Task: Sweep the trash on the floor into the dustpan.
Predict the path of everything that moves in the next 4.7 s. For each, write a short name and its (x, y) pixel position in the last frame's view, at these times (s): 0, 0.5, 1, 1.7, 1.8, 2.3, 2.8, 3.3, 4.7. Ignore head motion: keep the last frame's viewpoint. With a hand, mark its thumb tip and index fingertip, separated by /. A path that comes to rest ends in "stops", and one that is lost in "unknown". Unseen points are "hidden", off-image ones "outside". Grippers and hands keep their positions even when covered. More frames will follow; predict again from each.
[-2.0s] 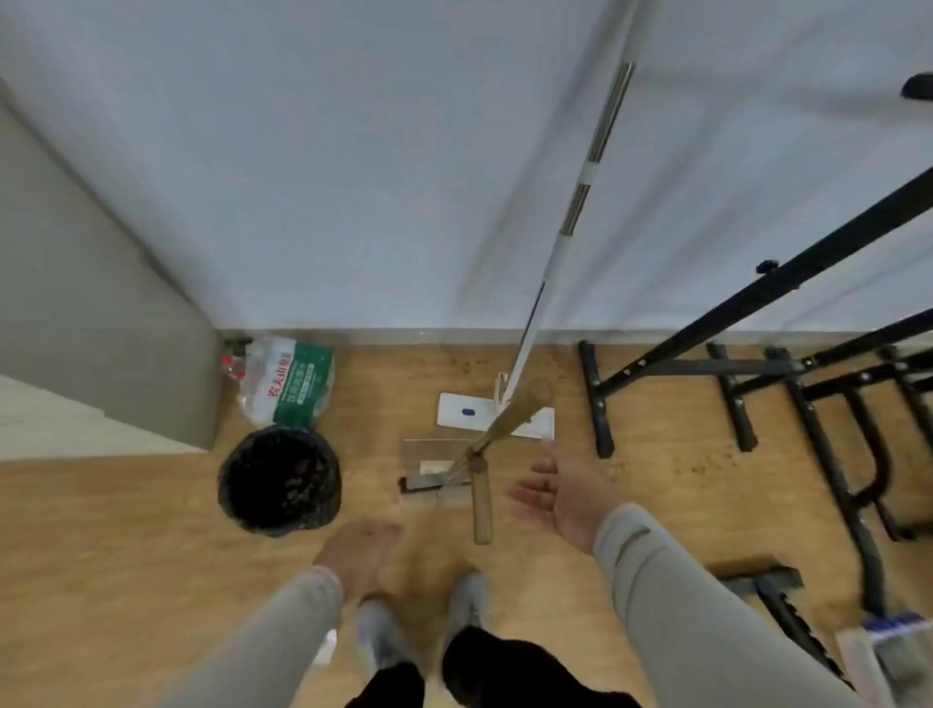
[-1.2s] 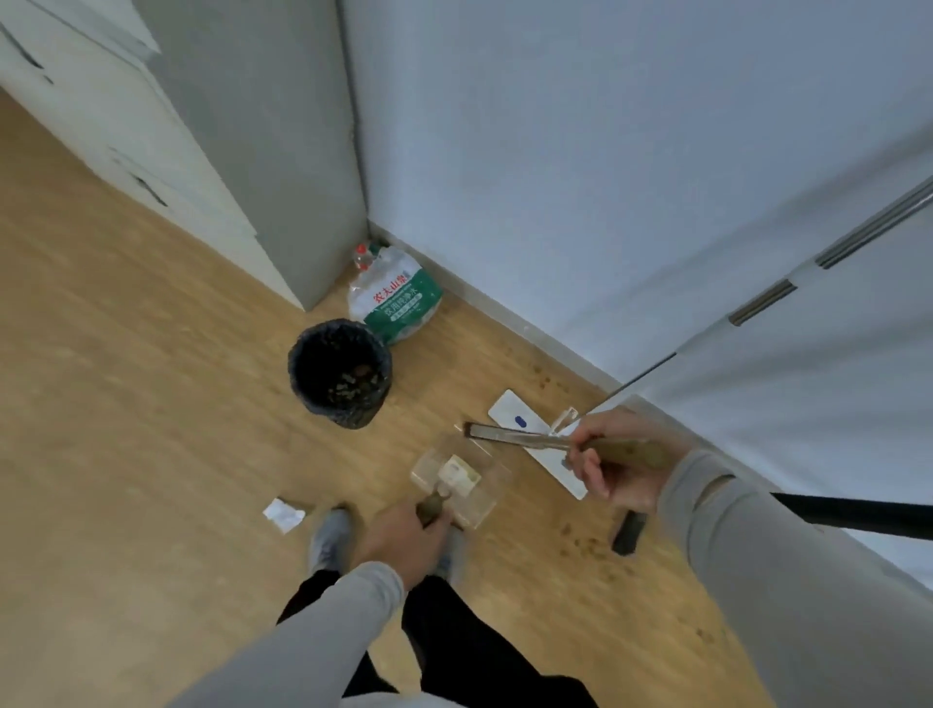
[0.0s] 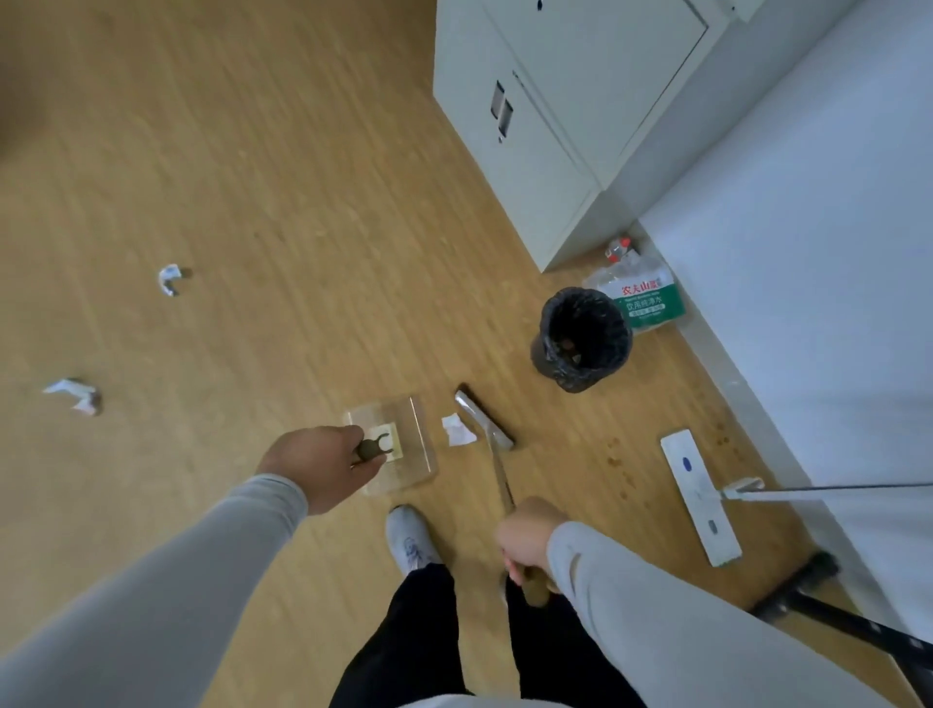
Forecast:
long-handled broom: (501, 479) (498, 452) (446, 179) outside outside outside outside outside outside
clear plastic dustpan with long handle: (389, 444) (353, 425) (307, 203) outside outside outside outside outside outside
flat white paper scrap: (458, 429) (338, 422) (296, 198) outside outside outside outside outside outside
left hand: (381, 448)/(343, 462) (310, 410)/(293, 425) (215, 167)/(200, 185) outside outside outside outside outside outside
right hand: (507, 535)/(510, 540) (541, 508)/(543, 513) (484, 206)/(488, 200) outside outside outside outside outside outside

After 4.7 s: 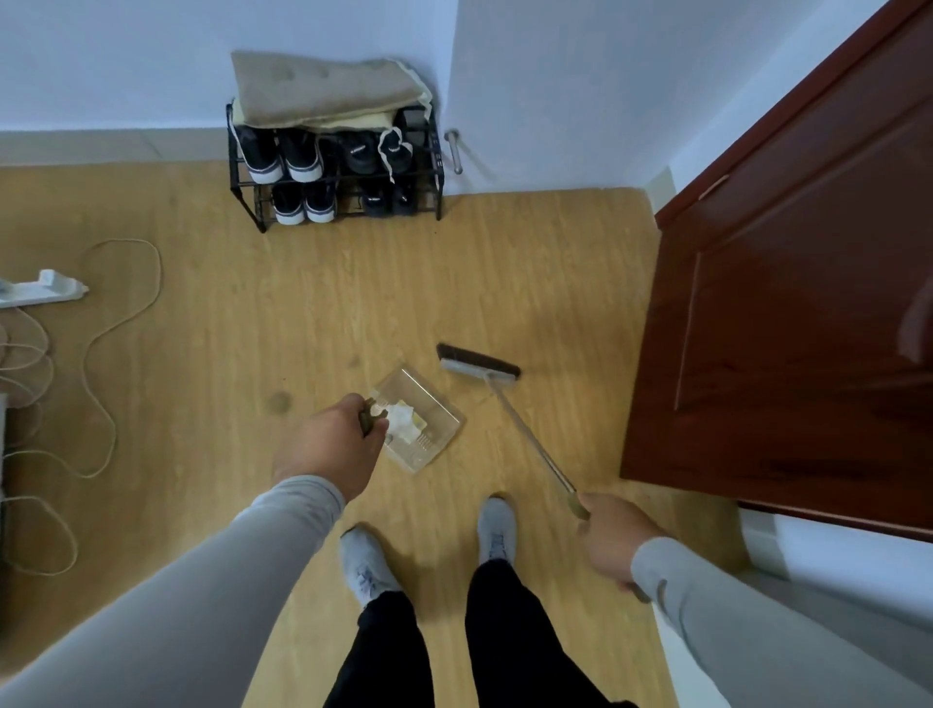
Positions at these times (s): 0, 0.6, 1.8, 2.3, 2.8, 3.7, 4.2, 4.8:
long-handled broom: (534, 439) (509, 426) (515, 431) (434, 456) (475, 422) (418, 443) (470, 416) (487, 385)
clear plastic dustpan with long handle: (413, 419) (392, 415) (364, 381) (349, 379) (342, 376) (342, 371) (345, 383) (327, 422)
flat white paper scrap: (401, 420) (380, 410) (354, 379) hidden hidden hidden (333, 379) (319, 422)
left hand: (380, 414)/(363, 426) (378, 406)/(363, 417) (341, 385)/(324, 390) (340, 370)/(322, 375) (335, 371)/(319, 375) (338, 362)/(322, 371) (322, 389)/(298, 397) (262, 445)/(241, 454)
right hand: (587, 519)/(577, 485) (555, 508)/(550, 489) (573, 512)/(572, 489) (428, 523)/(427, 526) (488, 483)/(479, 473) (466, 522)/(460, 517) (485, 504)/(478, 506) (574, 442)/(558, 451)

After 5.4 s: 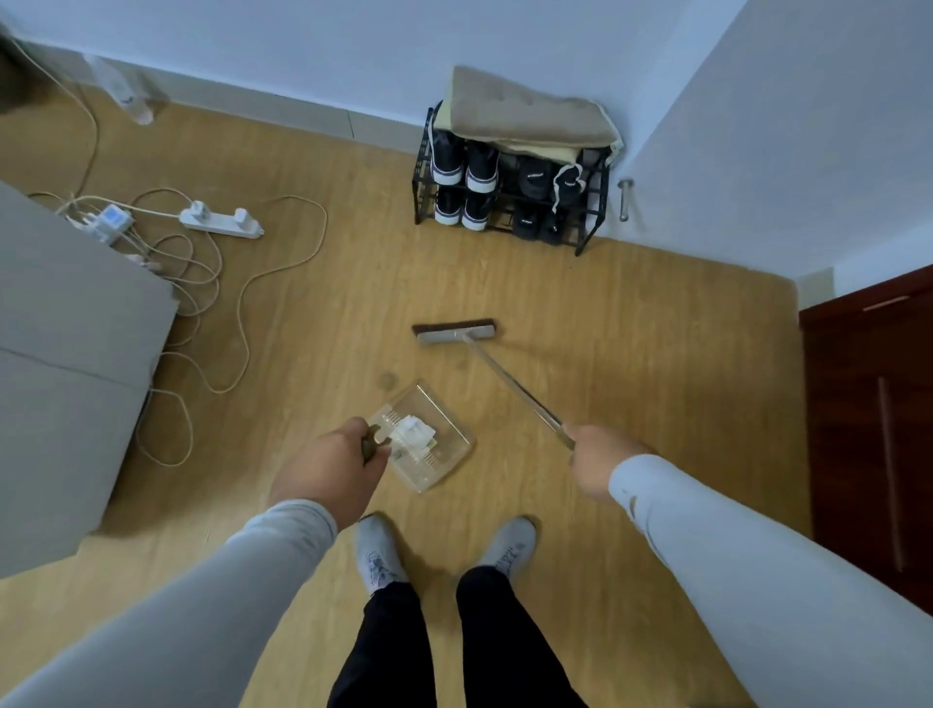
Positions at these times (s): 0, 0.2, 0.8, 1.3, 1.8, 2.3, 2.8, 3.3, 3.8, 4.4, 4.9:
long-handled broom: (522, 390) (531, 416) (573, 421) (504, 476) (506, 479) (540, 465) (616, 501) (560, 527) (650, 456) (591, 514) (473, 415)
clear plastic dustpan with long handle: (421, 436) (407, 436) (399, 433) (409, 432) (411, 425) (417, 430) (438, 454) (464, 454) (470, 452) (448, 458) (307, 481)
flat white paper scrap: (413, 435) (398, 433) (388, 432) (402, 421) (405, 422) (410, 431) (425, 450) (454, 450) (457, 450) (437, 455) (293, 482)
left hand: (382, 440)/(363, 451) (369, 443)/(351, 452) (372, 433)/(353, 445) (395, 417)/(376, 426) (396, 417)/(375, 425) (393, 420)/(374, 430) (404, 447)/(380, 456) (448, 459)/(428, 465) (446, 461)/(421, 470) (428, 463)/(408, 469) (228, 501)/(204, 522)
right hand: (581, 458)/(562, 432) (626, 490)/(589, 454) (641, 483)/(632, 467) (570, 563)/(551, 533) (555, 568)/(545, 548) (567, 545)/(558, 519) (694, 603)/(674, 555) (624, 627)/(603, 601) (662, 528)/(656, 519) (702, 624)/(677, 586) (529, 477)/(525, 438)

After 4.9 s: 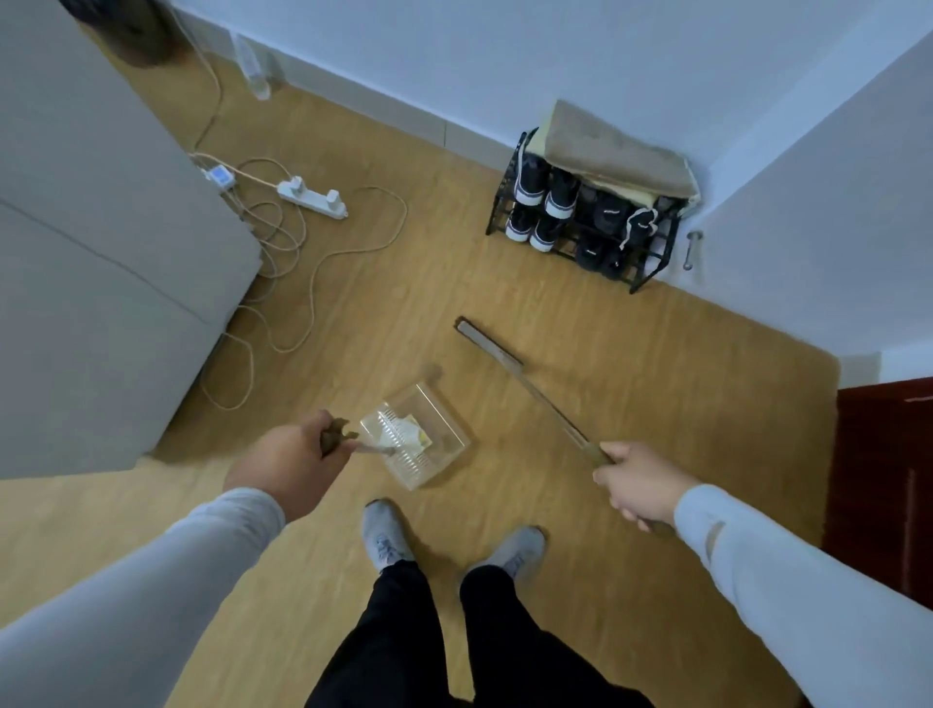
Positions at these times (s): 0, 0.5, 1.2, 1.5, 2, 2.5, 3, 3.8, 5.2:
long-handled broom: (554, 412) (441, 376) (501, 392) (448, 412) (458, 398) (409, 444) (438, 418) (410, 452) (408, 506)
clear plastic dustpan with long handle: (414, 435) (317, 410) (326, 401) (334, 394) (324, 399) (325, 408) (316, 421) (308, 433) (218, 500)
flat white paper scrap: (402, 434) (303, 411) (314, 400) (322, 395) (315, 405) (317, 406) (304, 418) (294, 431) (201, 504)
left hand: (352, 437)/(329, 449) (265, 412)/(238, 428) (291, 397)/(275, 407) (302, 382)/(286, 388) (304, 386)/(289, 391) (303, 389)/(286, 394) (280, 414)/(263, 423) (276, 424)/(259, 432) (183, 492)/(166, 506)
right hand: (600, 474)/(595, 442) (504, 435)/(491, 408) (570, 455)/(568, 427) (475, 486)/(478, 467) (521, 464)/(521, 424) (475, 505)/(468, 472) (470, 488)/(474, 478) (453, 531)/(460, 509) (492, 587)/(476, 536)

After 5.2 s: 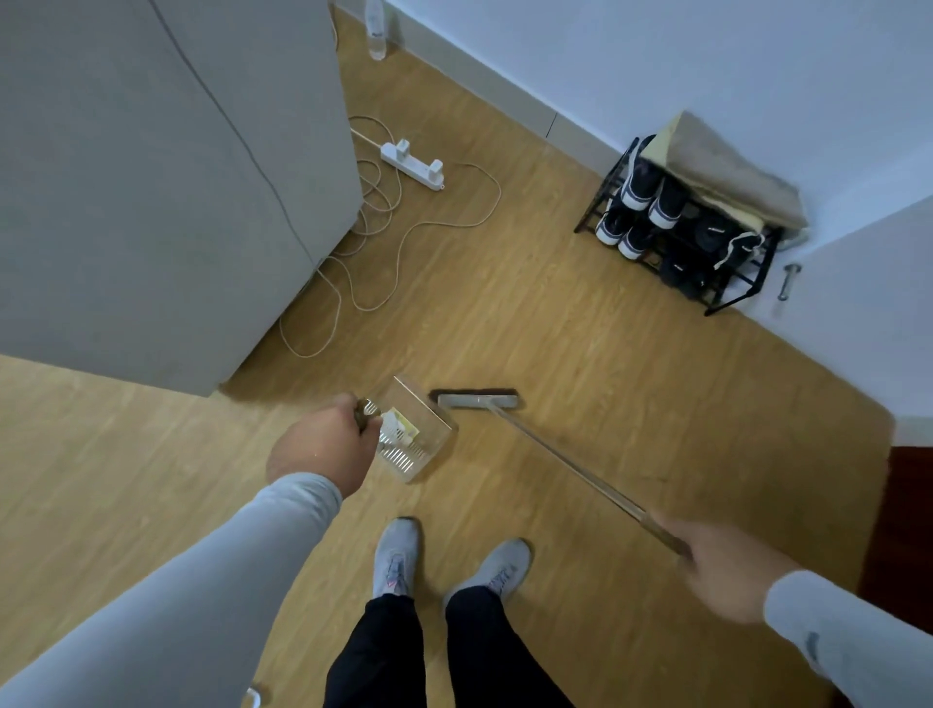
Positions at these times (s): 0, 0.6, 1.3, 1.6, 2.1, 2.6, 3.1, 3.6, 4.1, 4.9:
long-handled broom: (574, 469) (518, 483) (551, 361) (528, 414) (523, 431) (621, 455) (567, 553) (647, 550) (607, 577) outside
clear plastic dustpan with long handle: (405, 428) (396, 445) (414, 390) (411, 383) (421, 389) (443, 420) (485, 470) (433, 527) outside outside
flat white paper scrap: (389, 428) (380, 441) (398, 388) (398, 383) (405, 386) (426, 412) (470, 462) (410, 521) outside outside
left hand: (376, 413)/(355, 424) (356, 434)/(332, 445) (391, 352)/(368, 360) (395, 339)/(375, 346) (399, 341)/(375, 347) (409, 393)/(388, 397) (452, 441)/(427, 442) (366, 489)/(348, 486) outside outside
right hand: (681, 559)/(649, 508) (547, 593)/(548, 549) (582, 431)/(574, 416) (612, 487)/(599, 446) (571, 513)/(561, 483) (691, 556)/(682, 503) (619, 676)/(594, 620) (737, 672)/(704, 604) (714, 617)/(710, 627) outside

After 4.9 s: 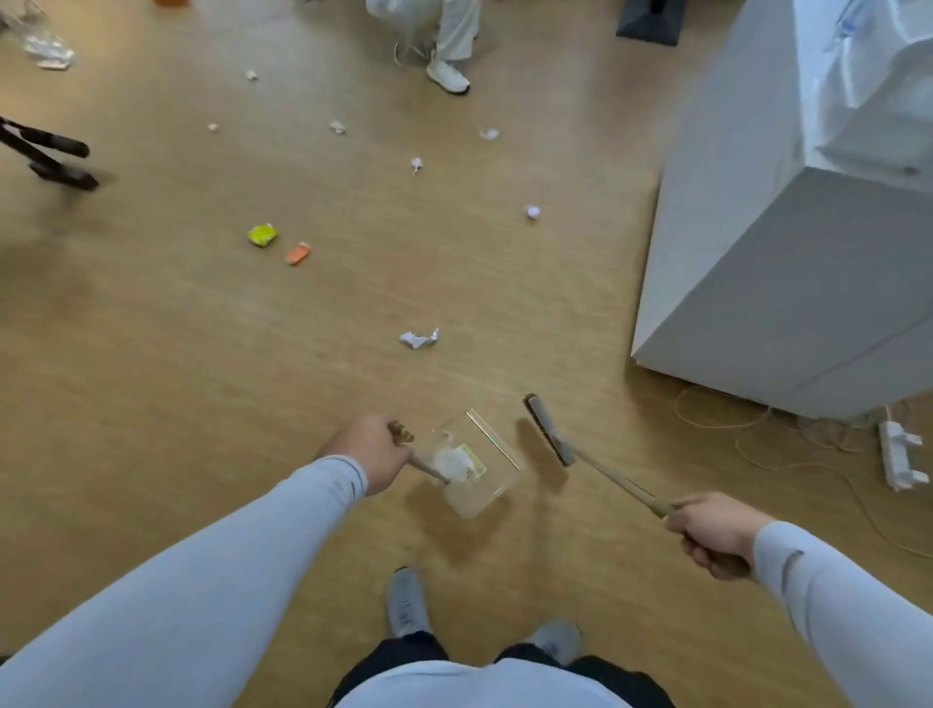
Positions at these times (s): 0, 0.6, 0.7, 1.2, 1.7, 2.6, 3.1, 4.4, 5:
long-handled broom: (612, 476) (484, 424) (476, 421) (416, 443) (420, 437) (434, 269) (404, 251) (404, 253) (423, 219)
clear plastic dustpan with long handle: (469, 463) (350, 463) (354, 463) (347, 459) (339, 457) (324, 339) (303, 304) (329, 289) (342, 273)
flat white paper scrap: (453, 463) (334, 464) (338, 465) (334, 461) (330, 461) (311, 343) (293, 308) (321, 293) (331, 278)
curved white paper scrap: (446, 439) (446, 439) (446, 439) (344, 448) (346, 479) (335, 358) (312, 318) (334, 307) (344, 289)
twisted white paper scrap: (420, 339) (420, 339) (420, 339) (420, 339) (420, 339) (420, 339) (420, 339) (340, 299) (354, 283)
left hand: (412, 444)/(401, 437) (311, 457)/(300, 458) (318, 456)/(309, 459) (326, 467)/(321, 472) (329, 464)/(322, 471) (288, 338)/(284, 344) (280, 308)/(275, 312) (317, 290)/(313, 300) (316, 273)/(309, 283)
right hand: (680, 530)/(672, 529) (524, 455)/(521, 465) (513, 447)/(510, 460) (479, 458)/(470, 459) (470, 457)/(463, 470) (485, 287)/(479, 287) (440, 261)/(445, 260) (450, 245)/(448, 248) (473, 219)/(470, 222)

